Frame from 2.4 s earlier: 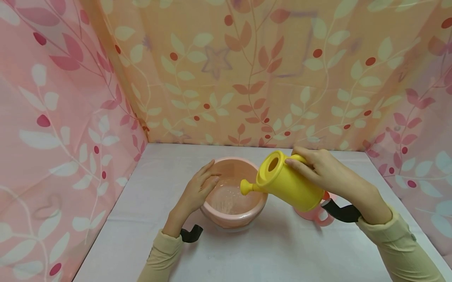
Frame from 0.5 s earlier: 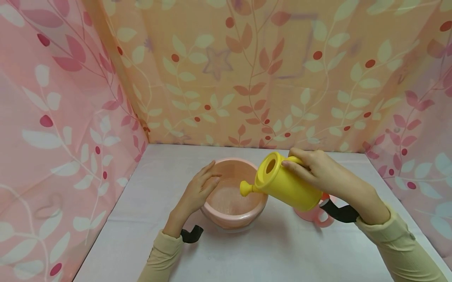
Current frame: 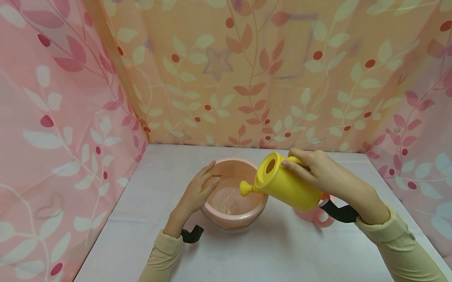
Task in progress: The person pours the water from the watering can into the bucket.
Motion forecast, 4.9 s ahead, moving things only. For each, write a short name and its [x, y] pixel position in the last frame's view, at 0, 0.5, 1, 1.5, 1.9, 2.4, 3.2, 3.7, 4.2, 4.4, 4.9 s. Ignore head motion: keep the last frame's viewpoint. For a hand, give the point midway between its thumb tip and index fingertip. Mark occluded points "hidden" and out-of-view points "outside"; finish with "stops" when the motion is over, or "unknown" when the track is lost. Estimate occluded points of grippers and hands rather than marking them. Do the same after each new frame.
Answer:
right hand: [289, 170] [288, 169] [292, 169] [298, 171] [300, 173] [303, 177] [309, 177] [314, 177] [319, 180] stops

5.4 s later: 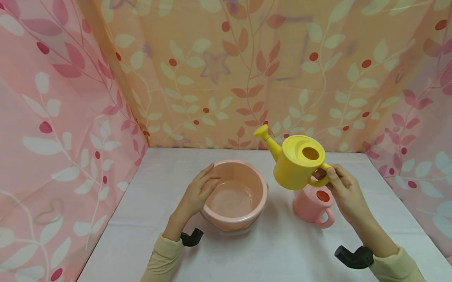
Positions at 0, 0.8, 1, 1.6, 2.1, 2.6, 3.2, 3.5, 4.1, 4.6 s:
yellow watering can: [298, 162] [316, 144] [319, 143] [328, 141] [332, 144] [335, 149] [335, 158] [335, 161] stops
right hand: [323, 172] [334, 158] [337, 156] [345, 151] [350, 152] [353, 157] [351, 164] [351, 167] [352, 170] [353, 172]

